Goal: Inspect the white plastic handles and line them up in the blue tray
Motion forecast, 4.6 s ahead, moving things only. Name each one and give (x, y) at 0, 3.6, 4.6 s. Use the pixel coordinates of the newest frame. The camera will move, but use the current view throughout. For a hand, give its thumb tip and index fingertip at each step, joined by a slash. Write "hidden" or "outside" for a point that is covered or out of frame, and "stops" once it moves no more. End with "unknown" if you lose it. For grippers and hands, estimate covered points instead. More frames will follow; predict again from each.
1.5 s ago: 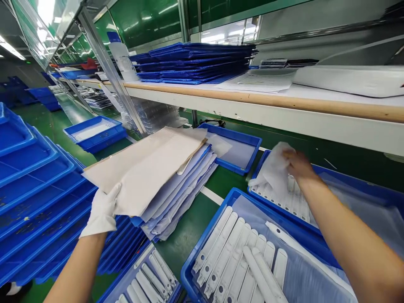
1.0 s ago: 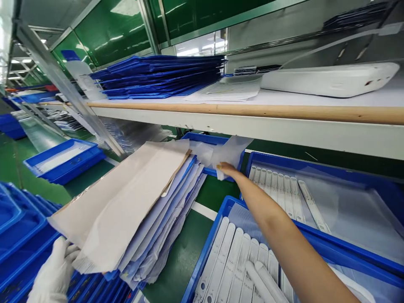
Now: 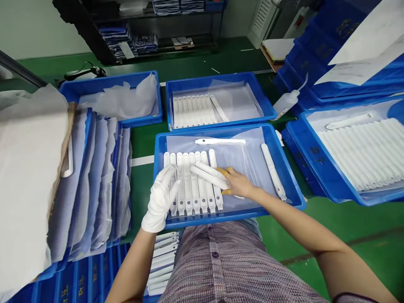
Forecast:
bunch of white plastic handles: (210, 175) (156, 146) hidden
left hand: (179, 180)/(176, 168) (155, 142)/(158, 149) unknown
right hand: (224, 194)/(218, 169) (158, 151)/(157, 132) (212, 145)/(213, 143)

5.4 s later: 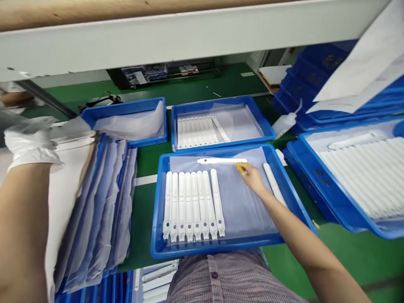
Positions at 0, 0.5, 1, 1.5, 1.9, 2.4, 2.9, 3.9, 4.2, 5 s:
white plastic handle: (222, 161) (217, 167) (214, 173) (200, 188) (191, 191) (199, 193) (194, 190) (199, 192) (208, 195) (213, 203)
white plastic handle: (274, 184) (274, 184) (281, 190) (230, 194) (209, 194) (215, 194) (214, 195) (208, 196) (223, 173) (217, 200)
right hand: (237, 168)/(233, 166) (235, 168)/(231, 163) (283, 194)/(278, 193) (231, 188)/(227, 183) (213, 189)/(211, 184) (220, 194)/(213, 187) (217, 187)/(213, 185) (211, 210)/(212, 191) (209, 191)/(226, 173) (217, 210)/(214, 195)

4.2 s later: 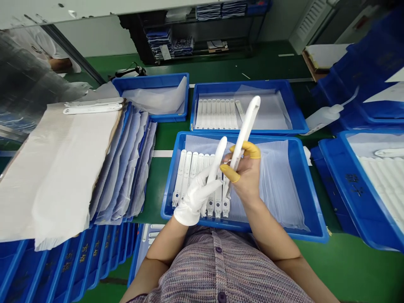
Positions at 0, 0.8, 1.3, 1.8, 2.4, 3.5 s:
white plastic handle: (215, 171) (218, 180) (220, 185) (234, 188) (231, 190) (233, 186)
white plastic handle: (242, 141) (227, 173) (245, 182) (241, 188) (239, 191) (238, 187)
right hand: (220, 164)/(238, 149) (223, 185)/(223, 171) (243, 182)/(243, 165) (242, 186)/(240, 177) (238, 186)/(236, 175) (237, 185)/(236, 174)

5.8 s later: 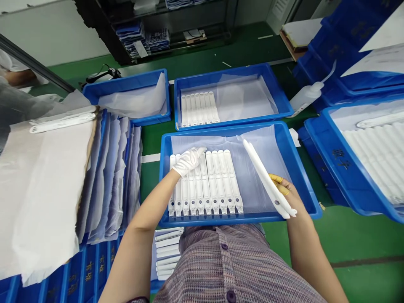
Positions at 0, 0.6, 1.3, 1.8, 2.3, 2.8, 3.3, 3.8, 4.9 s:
bunch of white plastic handles: (268, 178) (259, 181) (252, 180) (260, 188) stops
bunch of white plastic handles: (211, 108) (211, 108) (211, 108) (210, 109) (241, 105) (263, 177) (284, 187) stops
bunch of white plastic handles: (201, 109) (201, 109) (201, 109) (201, 109) (201, 109) (201, 109) (199, 111) hidden (285, 175)
blue plastic tray with liner: (235, 174) (235, 174) (235, 174) (235, 174) (235, 174) (235, 174) (235, 174) (235, 174) (238, 192)
left hand: (200, 155)/(207, 151) (233, 166)/(236, 155) (246, 185)/(247, 169) unknown
right hand: (270, 183)/(264, 179) (260, 190)/(257, 183) (253, 191)/(251, 190) (207, 110)/(208, 108) (246, 118)/(243, 120) (267, 188)/(264, 184) (200, 113)/(199, 112) unknown

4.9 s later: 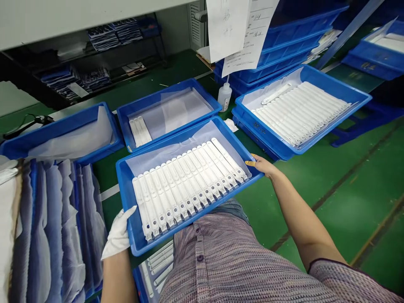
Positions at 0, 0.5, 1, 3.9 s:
blue plastic tray with liner: (189, 181) (226, 189) (334, 116) hidden
left hand: (138, 208)/(137, 204) (146, 203)/(143, 191) (252, 149)/(250, 142) (139, 254)/(126, 251)
right hand: (243, 162)/(242, 158) (306, 156)/(304, 146) (336, 150)/(336, 143) (169, 194)/(168, 181)

